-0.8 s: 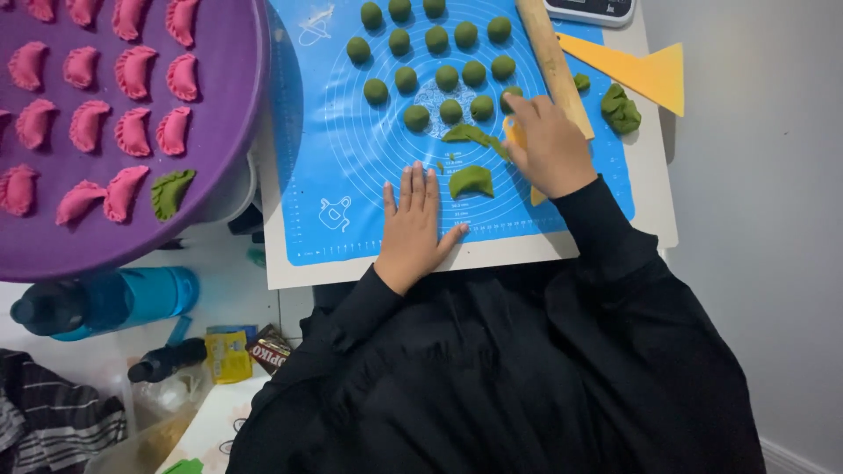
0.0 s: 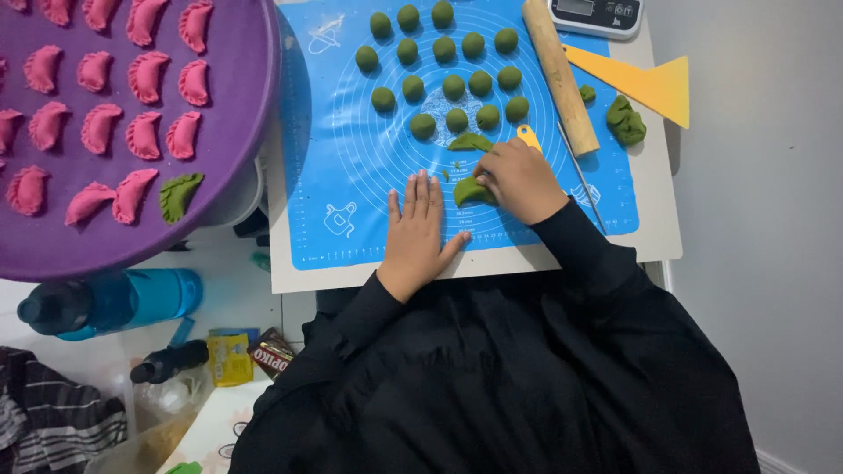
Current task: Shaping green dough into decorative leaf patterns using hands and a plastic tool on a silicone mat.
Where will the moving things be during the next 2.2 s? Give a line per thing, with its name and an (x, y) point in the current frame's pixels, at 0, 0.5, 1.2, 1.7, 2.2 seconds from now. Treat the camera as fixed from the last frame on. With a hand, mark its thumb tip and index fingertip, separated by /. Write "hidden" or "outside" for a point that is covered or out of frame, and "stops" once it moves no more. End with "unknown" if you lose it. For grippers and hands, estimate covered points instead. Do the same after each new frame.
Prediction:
folded green dough dumpling: (472, 191) (470, 190) (419, 116) (426, 122) (417, 124)
right hand: (479, 178)/(482, 175) (475, 179)/(486, 184) (435, 180)/(436, 170) (479, 144)/(480, 130) (472, 139)/(466, 144)

